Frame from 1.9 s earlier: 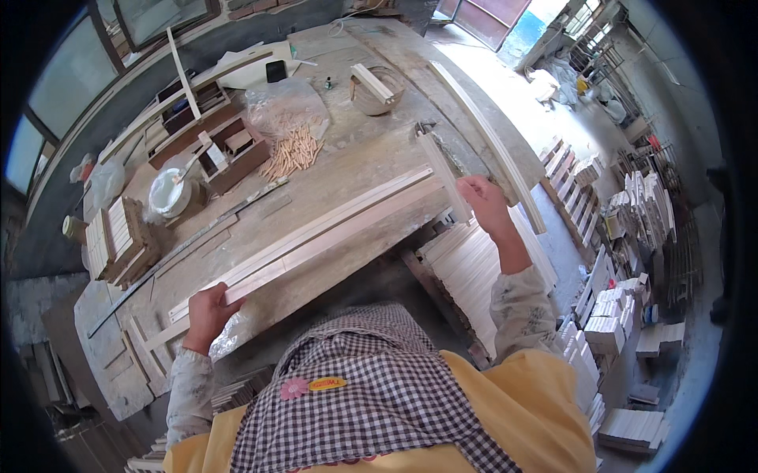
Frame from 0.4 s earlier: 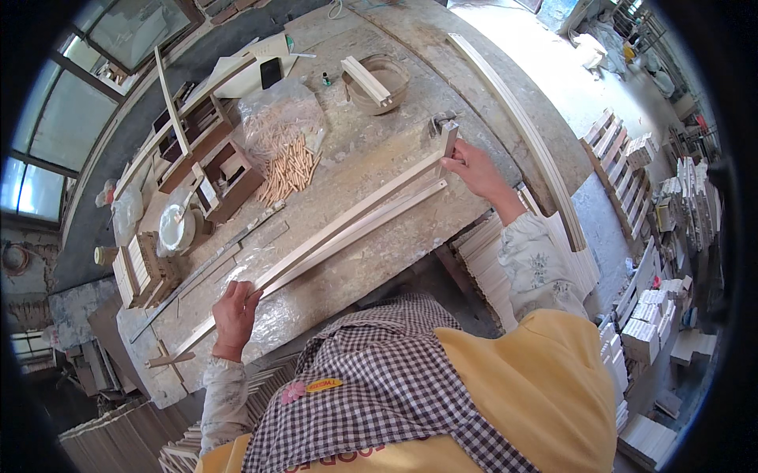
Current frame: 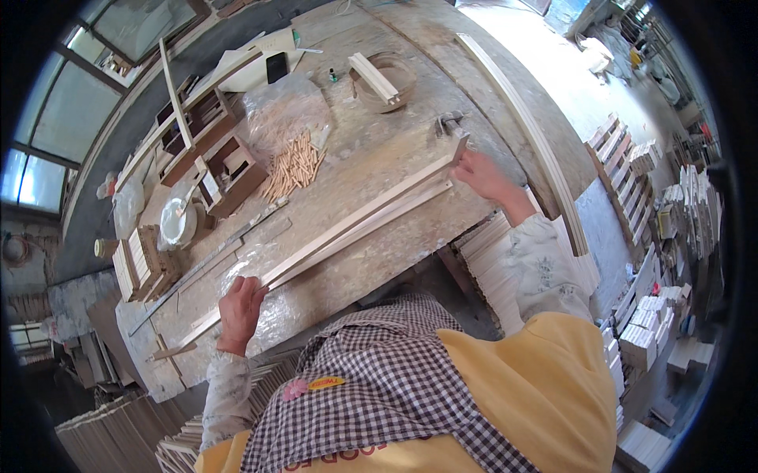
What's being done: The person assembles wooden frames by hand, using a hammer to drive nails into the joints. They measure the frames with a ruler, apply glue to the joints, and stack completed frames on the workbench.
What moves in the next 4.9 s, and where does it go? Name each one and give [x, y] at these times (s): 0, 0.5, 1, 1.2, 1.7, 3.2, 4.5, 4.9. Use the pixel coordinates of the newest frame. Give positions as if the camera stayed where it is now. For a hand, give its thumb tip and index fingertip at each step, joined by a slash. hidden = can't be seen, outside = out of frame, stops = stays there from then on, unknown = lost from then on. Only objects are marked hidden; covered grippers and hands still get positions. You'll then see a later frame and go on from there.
three-rail wooden frame: [332, 234] [281, 268] [287, 264] [288, 263] [302, 257] [320, 232] [297, 241] [270, 249]
left hand: [265, 290]/[257, 287] [270, 279]/[261, 278] [276, 271]/[264, 268] [277, 271]/[266, 268] [239, 248]/[221, 239] [263, 296]/[255, 292] [210, 307]/[195, 323] [210, 303]/[196, 310]
right hand: [447, 173]/[451, 166] [405, 163]/[404, 161] [402, 154]/[424, 164] [404, 155]/[424, 164] [406, 157]/[426, 163] [454, 172]/[451, 157] [440, 123]/[460, 138] [436, 115]/[456, 129]

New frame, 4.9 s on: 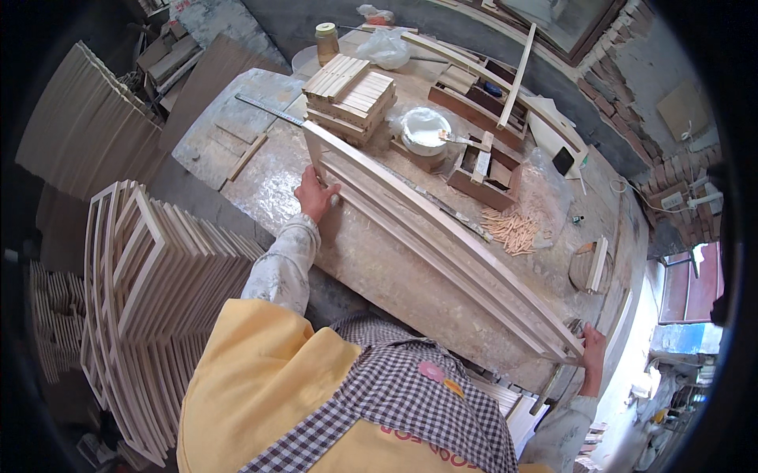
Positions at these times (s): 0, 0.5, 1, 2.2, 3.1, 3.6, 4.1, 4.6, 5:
three-rail wooden frame: [441, 242] [439, 238] [444, 255] [444, 281] [465, 263] [461, 266] [452, 263] [427, 232] [420, 219]
claw hammer: [557, 369] [557, 369] [557, 369] [557, 369] [575, 380] [600, 397] [594, 392] [566, 351] [461, 234]
thin flat wooden strip: [393, 183] [393, 183] [393, 183] [499, 235] [550, 317] [552, 322] [554, 323] [414, 208] [356, 172]
left hand: [335, 186]/[319, 173] [295, 159]/[285, 140] [359, 140]/[353, 135] [458, 222]/[475, 216] [546, 322]/[559, 312] [547, 324]/[558, 314] [545, 327]/[553, 320] [417, 222]/[432, 217] [348, 172]/[358, 162]
right hand: [587, 323]/[580, 339] [586, 313]/[580, 330] [584, 330]/[576, 347] [566, 330]/[563, 339] [529, 394]/[524, 393] [576, 405]/[585, 403] [573, 405]/[578, 403] [555, 353]/[560, 345] [464, 247]/[470, 240]

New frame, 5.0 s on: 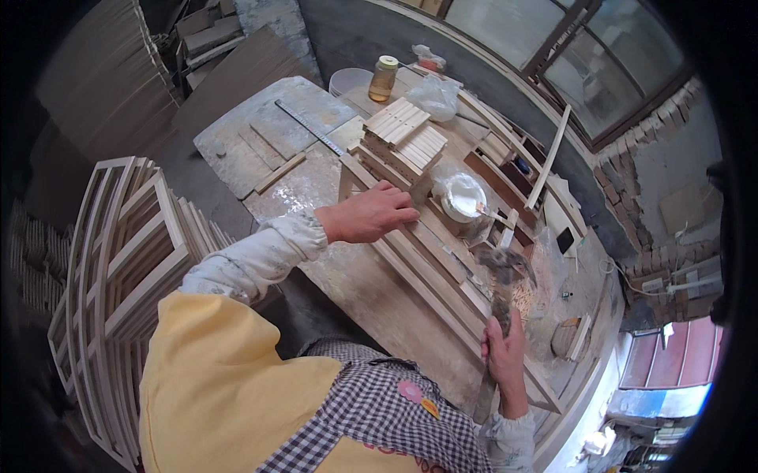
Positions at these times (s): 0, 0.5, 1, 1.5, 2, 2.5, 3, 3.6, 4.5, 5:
three-rail wooden frame: [441, 278] [433, 267] [427, 269] [416, 318] [374, 306] [369, 312] [374, 305] stops
claw hammer: [500, 313] [366, 185] [359, 178] [544, 351] [529, 423] [533, 420] [529, 426] stops
long metal ruler: [355, 166] [355, 166] [355, 166] [355, 166] [355, 166] [355, 166] [355, 166] [364, 257] [368, 299] [369, 342]
thin flat wooden strip: [409, 231] [379, 194] [373, 195] [428, 313] [352, 330] [368, 292] [383, 283] stops
left hand: [399, 227]/[412, 221] [408, 224]/[417, 212] [406, 225]/[416, 213] [425, 323]/[431, 317] [342, 324]/[350, 317] [372, 308]/[372, 291] [379, 309]/[385, 289] [314, 186]/[324, 192] [342, 242]/[337, 249] [331, 234]/[326, 234]
right hand: [490, 319]/[493, 312] [390, 202]/[405, 181] [384, 207]/[400, 185] [527, 356]/[537, 345] [516, 426]/[529, 426] [522, 393]/[540, 393] [461, 280]/[470, 270] [464, 373]/[468, 375] [410, 379]/[409, 381] [412, 385]/[414, 384]

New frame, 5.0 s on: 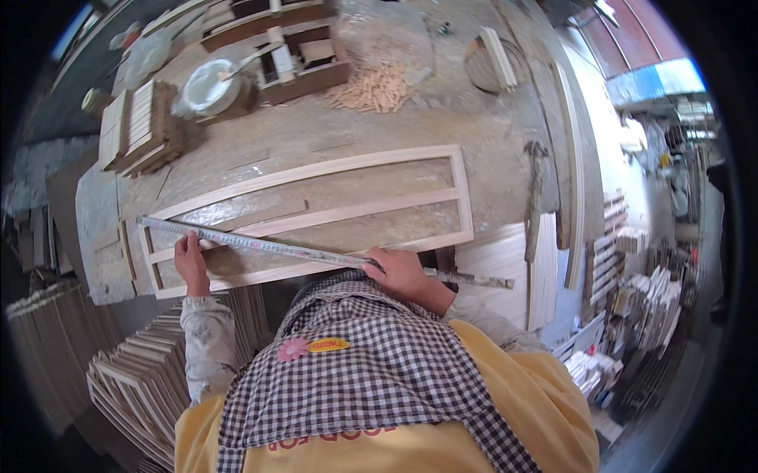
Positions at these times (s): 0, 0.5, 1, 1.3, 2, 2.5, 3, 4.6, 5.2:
long metal ruler: [314, 254] [307, 244] [300, 235] [298, 237] [296, 232] [319, 236] [315, 234] [274, 191] [238, 136]
left hand: [192, 232]/[193, 234] [217, 249]/[201, 242] [218, 246]/[198, 242] [217, 247]/[197, 242] [183, 262]/[192, 254] [204, 282]/[206, 278] [203, 279]/[203, 277] [238, 260]/[224, 256] [285, 233]/[283, 222]
right hand: [364, 265]/[371, 259] [464, 257]/[474, 244] [471, 242]/[471, 238] [469, 243]/[469, 240] [493, 218]/[497, 215] [506, 191]/[509, 186] [501, 183]/[503, 178] [445, 137]/[440, 134] [466, 201]/[468, 202]

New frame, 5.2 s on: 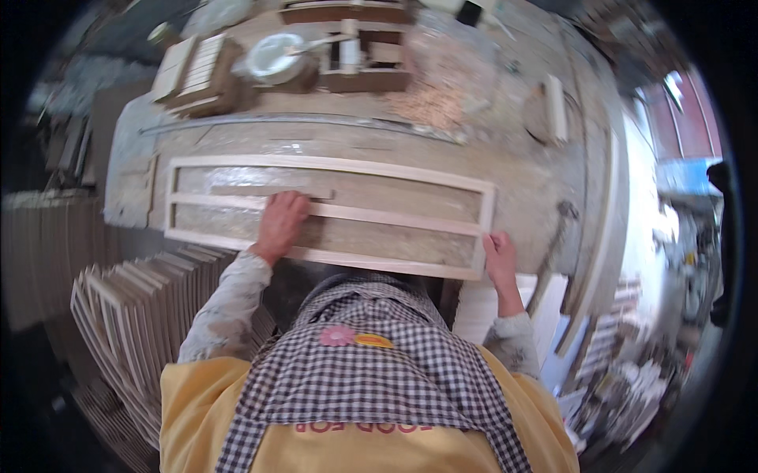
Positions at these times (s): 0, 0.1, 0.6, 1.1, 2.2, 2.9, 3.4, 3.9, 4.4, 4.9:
three-rail wooden frame: [328, 212] [327, 214] [268, 185] [146, 254] [120, 345] hidden hidden hidden hidden hidden
long wooden slat: [608, 225] [608, 225] hidden hidden hidden [604, 240] [596, 241] [604, 247] [584, 226] [576, 239]
long wooden slat: [604, 225] [604, 225] hidden hidden hidden [603, 240] [598, 242] [605, 249] [593, 232] [586, 248]
left hand: [305, 215]/[306, 205] [299, 220]/[302, 209] [216, 214]/[229, 187] [118, 314]/[109, 294] [101, 370]/[92, 359] [282, 201]/[292, 181] [378, 210]/[396, 194] [402, 223]/[418, 208] [509, 249]/[500, 255] [523, 250]/[517, 257]
right hand: [485, 238]/[486, 239] [479, 238]/[479, 243] [463, 204]/[454, 205] [261, 151]/[260, 147] [135, 257]/[133, 240] [567, 298]/[581, 303] [541, 333]/[556, 331] [551, 326]/[559, 328] [486, 274]/[502, 277] [500, 272]/[495, 266]

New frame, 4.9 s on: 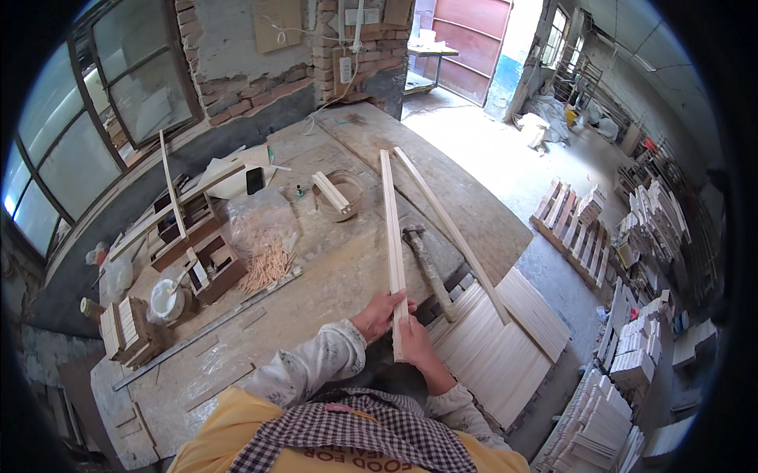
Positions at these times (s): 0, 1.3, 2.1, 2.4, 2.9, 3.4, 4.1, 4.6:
long wooden slat: [397, 248] [374, 233] [389, 224] [222, 239] [248, 379] [262, 359] [242, 309] [242, 309]
long wooden slat: [391, 248] [365, 234] [250, 363] [233, 402] [211, 409] [253, 361] [246, 316] [246, 316]
bunch of short wooden pieces: [330, 192] [330, 192] [330, 192] [330, 192] [330, 192] [330, 192] [336, 183] [307, 221]
left hand: [402, 289]/[408, 297] [378, 233]/[384, 238] [254, 404]/[251, 388] [234, 418]/[232, 403] [277, 399]/[257, 373] [277, 382]/[269, 365] [242, 314]/[223, 295] [182, 220]/[183, 226]
right hand: [400, 318]/[399, 318] [400, 309]/[393, 312] [384, 264]/[383, 248] [340, 306]/[335, 291] [315, 349]/[308, 342] [322, 308]/[316, 293] [348, 201]/[355, 190] [316, 248]/[319, 244]

